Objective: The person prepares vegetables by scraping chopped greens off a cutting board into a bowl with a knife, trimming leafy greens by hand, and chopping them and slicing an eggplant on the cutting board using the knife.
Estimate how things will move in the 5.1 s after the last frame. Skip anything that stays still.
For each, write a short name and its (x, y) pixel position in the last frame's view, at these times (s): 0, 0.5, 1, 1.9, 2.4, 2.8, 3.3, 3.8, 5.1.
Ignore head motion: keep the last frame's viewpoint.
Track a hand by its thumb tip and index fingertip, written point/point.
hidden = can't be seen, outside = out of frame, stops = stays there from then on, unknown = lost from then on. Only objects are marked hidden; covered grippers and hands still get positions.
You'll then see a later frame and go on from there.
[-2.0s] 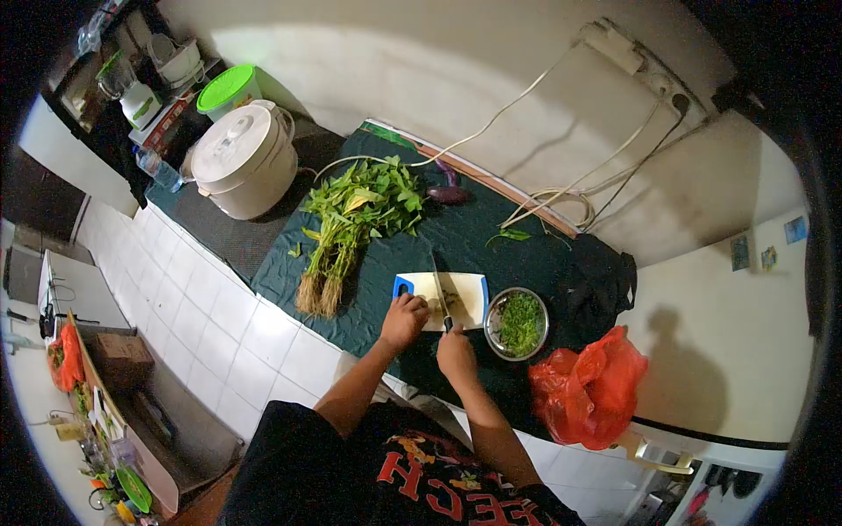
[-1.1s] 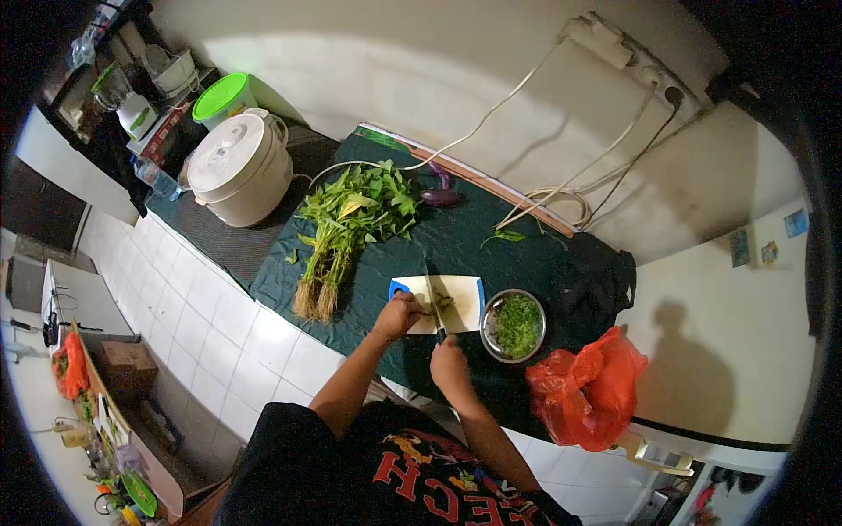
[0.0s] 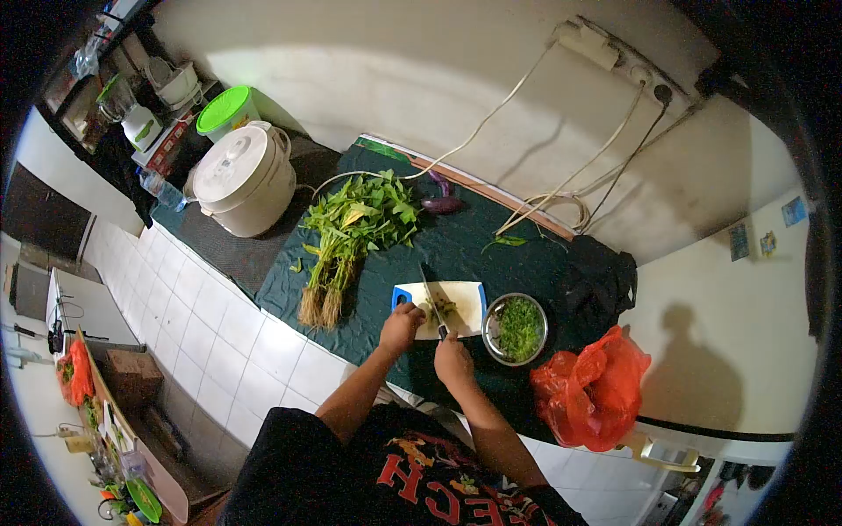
kitchen knife with black handle: (433, 304) (432, 312) (430, 311) (425, 300) (423, 305) (423, 311) (423, 312) (455, 317) (437, 317)
small rolled green leaf: (428, 312) (423, 318) (422, 321) (419, 321) (418, 321) (418, 322) (416, 324) (437, 322) (424, 319)
left hand: (424, 319)/(422, 317) (414, 329)/(419, 323) (412, 326)/(420, 321) (408, 329)/(415, 322) (403, 333)/(416, 324) (404, 331)/(413, 325) (407, 328)/(411, 324) (426, 332)/(432, 325) (421, 326)/(417, 321)
right hand: (440, 342)/(451, 341) (435, 349)/(447, 350) (432, 350)/(444, 348) (432, 338)/(445, 336) (426, 344)/(438, 341) (426, 349)/(437, 348) (429, 348)/(440, 343) (460, 356)/(470, 353) (437, 353)/(447, 359)

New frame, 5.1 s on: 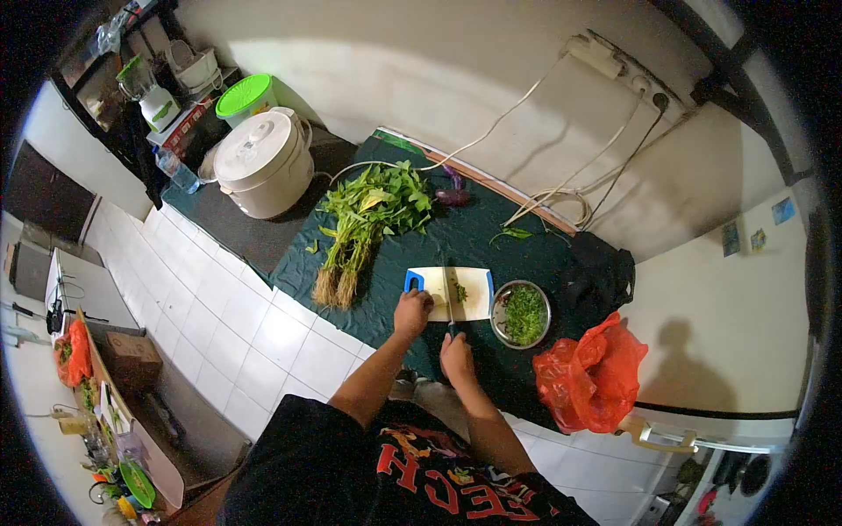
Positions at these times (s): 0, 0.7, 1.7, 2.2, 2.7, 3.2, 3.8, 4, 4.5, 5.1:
kitchen knife with black handle: (449, 299) (445, 302) (443, 288) (440, 299) (436, 287) (435, 287) (433, 294) (431, 290) (448, 296) (435, 316)
left hand: (433, 307)/(430, 302) (431, 305)/(426, 302) (431, 305)/(427, 303) (431, 307)/(427, 303) (428, 313)/(431, 304) (422, 320)/(427, 311) (422, 318)/(428, 311) (418, 314)/(423, 309) (421, 304)/(421, 298) (422, 302)/(424, 293)
right hand: (447, 333)/(456, 339) (444, 337)/(453, 344) (441, 323)/(449, 329) (439, 337)/(445, 346) (434, 321)/(442, 329) (433, 321)/(442, 329) (432, 327)/(440, 334) (431, 324)/(439, 333) (450, 327)/(461, 333) (446, 349)/(455, 353)

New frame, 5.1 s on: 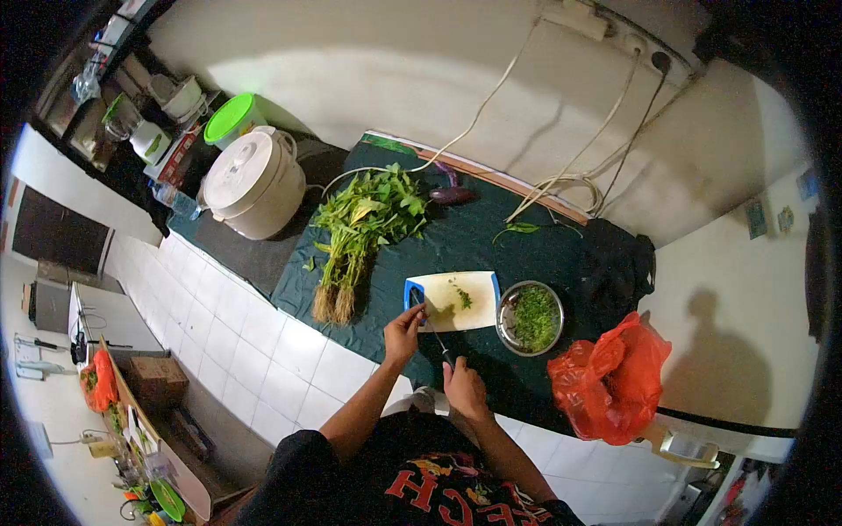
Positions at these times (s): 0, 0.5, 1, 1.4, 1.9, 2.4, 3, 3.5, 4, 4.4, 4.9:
kitchen knife with black handle: (433, 330) (467, 345) (466, 347) (464, 323) (446, 324) (449, 332) (458, 330) (443, 314) stops
green leaf with thin stem: (522, 227) (522, 227) (514, 238) (411, 271) (410, 311) (419, 319) (423, 310) (461, 323) (452, 315) (443, 317) (448, 339)
left hand: (419, 315)/(421, 305) (507, 251)/(512, 243) (493, 243)/(493, 237) (418, 299)/(419, 298) (415, 337)/(415, 332) (402, 337)/(404, 333) (417, 336)/(417, 324) (446, 349)/(447, 333) (443, 336)/(446, 319) (437, 325)/(438, 323) (442, 337)/(449, 340)
right hand: (447, 364)/(458, 367) (475, 366)/(488, 364) (473, 373)/(484, 375) (477, 359)/(485, 362) (451, 353)/(461, 358) (454, 367)/(465, 374) (471, 369)/(482, 370) (481, 334)/(471, 339) (457, 315)/(455, 314) (455, 314)/(457, 304) (469, 352)/(462, 336)

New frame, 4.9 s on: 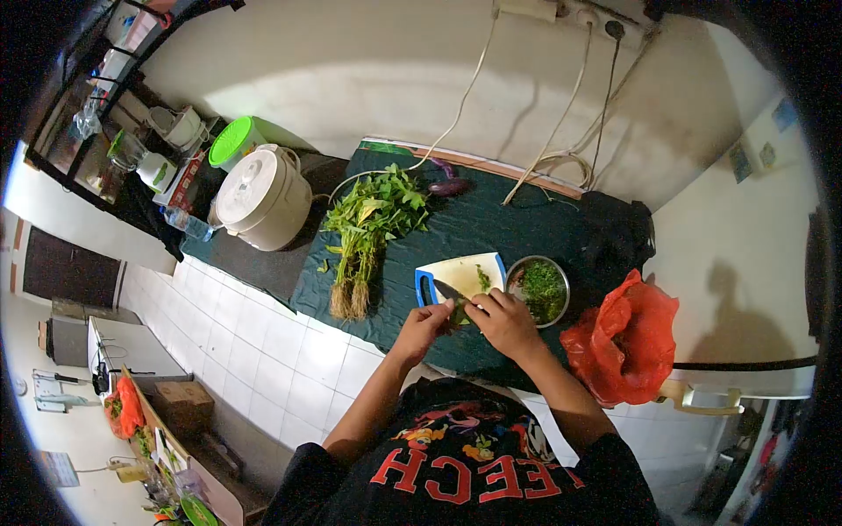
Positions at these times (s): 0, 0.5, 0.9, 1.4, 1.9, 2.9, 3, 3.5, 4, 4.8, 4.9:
green leaf with thin stem: (458, 313) (468, 324) (466, 338) (467, 331) (462, 336) (471, 329) (470, 336) (469, 326) (479, 319) stops
left hand: (452, 309)/(458, 312) (457, 324)/(463, 324) (454, 340)/(460, 338) (462, 337)/(467, 332) (454, 345)/(455, 331) (454, 340)/(456, 332) (457, 349)/(460, 338) (455, 343)/(456, 330) (463, 335)/(462, 321) stops
right hand: (478, 319)/(469, 304) (493, 335)/(475, 311) (485, 336)/(470, 329) (484, 339)/(479, 332) (476, 340)/(477, 332) (491, 335)/(485, 334) (491, 337)/(485, 335) (483, 339)/(484, 330) (488, 330)/(495, 324) (491, 334)/(491, 320) (494, 336)/(493, 318)

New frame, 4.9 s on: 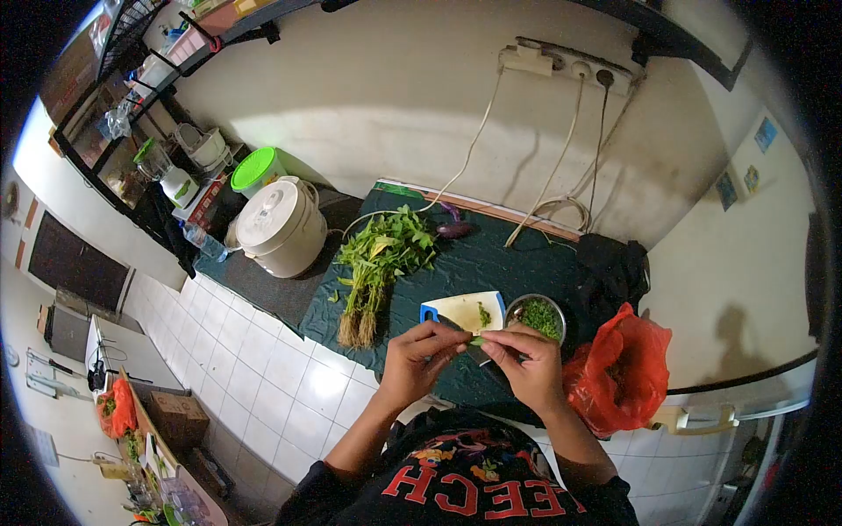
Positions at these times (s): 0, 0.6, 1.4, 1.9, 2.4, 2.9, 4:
kitchen knife with black handle: (454, 326) (454, 326) (454, 326) (454, 326) (472, 342) (468, 333) (480, 330)
green leaf with thin stem: (476, 341) (479, 345) (479, 339) (484, 337) (430, 347) (433, 336) (469, 321)
left hand: (461, 350)/(465, 336) (466, 349)/(470, 337) (472, 350)/(472, 334) (478, 342)/(475, 334) (436, 347)/(432, 345) (438, 334)/(434, 333) (463, 330)/(465, 328)
right hand: (487, 350)/(487, 334) (491, 347)/(490, 335) (491, 342)/(494, 335) (489, 335)/(495, 331) (492, 378)/(502, 365) (482, 375)/(492, 369) (486, 367)/(495, 366)

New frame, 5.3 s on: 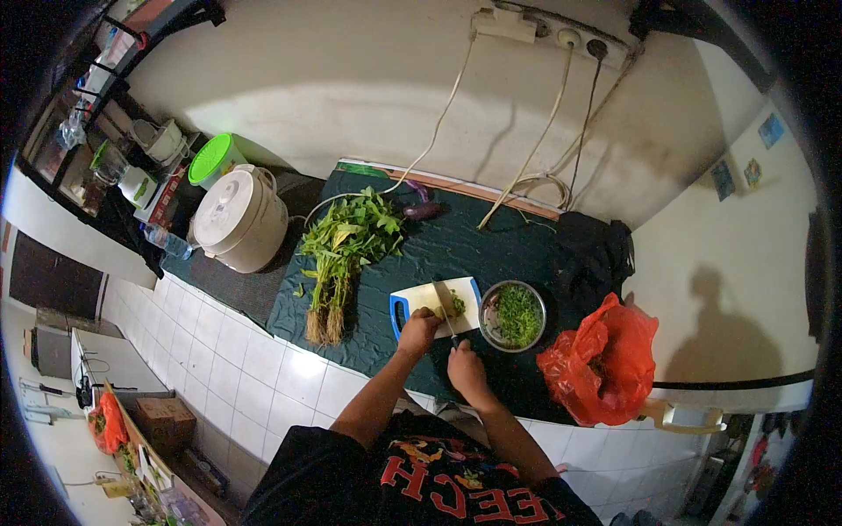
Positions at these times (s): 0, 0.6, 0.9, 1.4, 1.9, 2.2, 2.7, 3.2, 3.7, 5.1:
kitchen knife with black handle: (446, 314) (443, 312) (441, 307) (443, 311) (441, 318) (438, 316) (437, 316) (431, 305) (432, 312) (425, 310)
green leaf with thin stem: (439, 314) (437, 314) (438, 316) (439, 316) (435, 319) (432, 317) (430, 317) (429, 319) stops
left hand: (436, 325)/(440, 320) (435, 324)/(437, 317) (435, 324)/(437, 319) (434, 323)/(437, 316) (432, 328)/(434, 323) (429, 327)/(432, 322) (429, 324)/(431, 319) (428, 328)/(428, 323) (423, 332)/(426, 324) (420, 330)/(420, 325)
right hand: (453, 350)/(464, 350) (449, 350)/(461, 348) (449, 342)/(460, 342) (448, 346)/(459, 345) (447, 351)/(458, 351) (445, 350)/(455, 349) (444, 351)/(456, 349) (440, 341)/(452, 342) (441, 347)/(452, 346) (434, 345)/(447, 343)

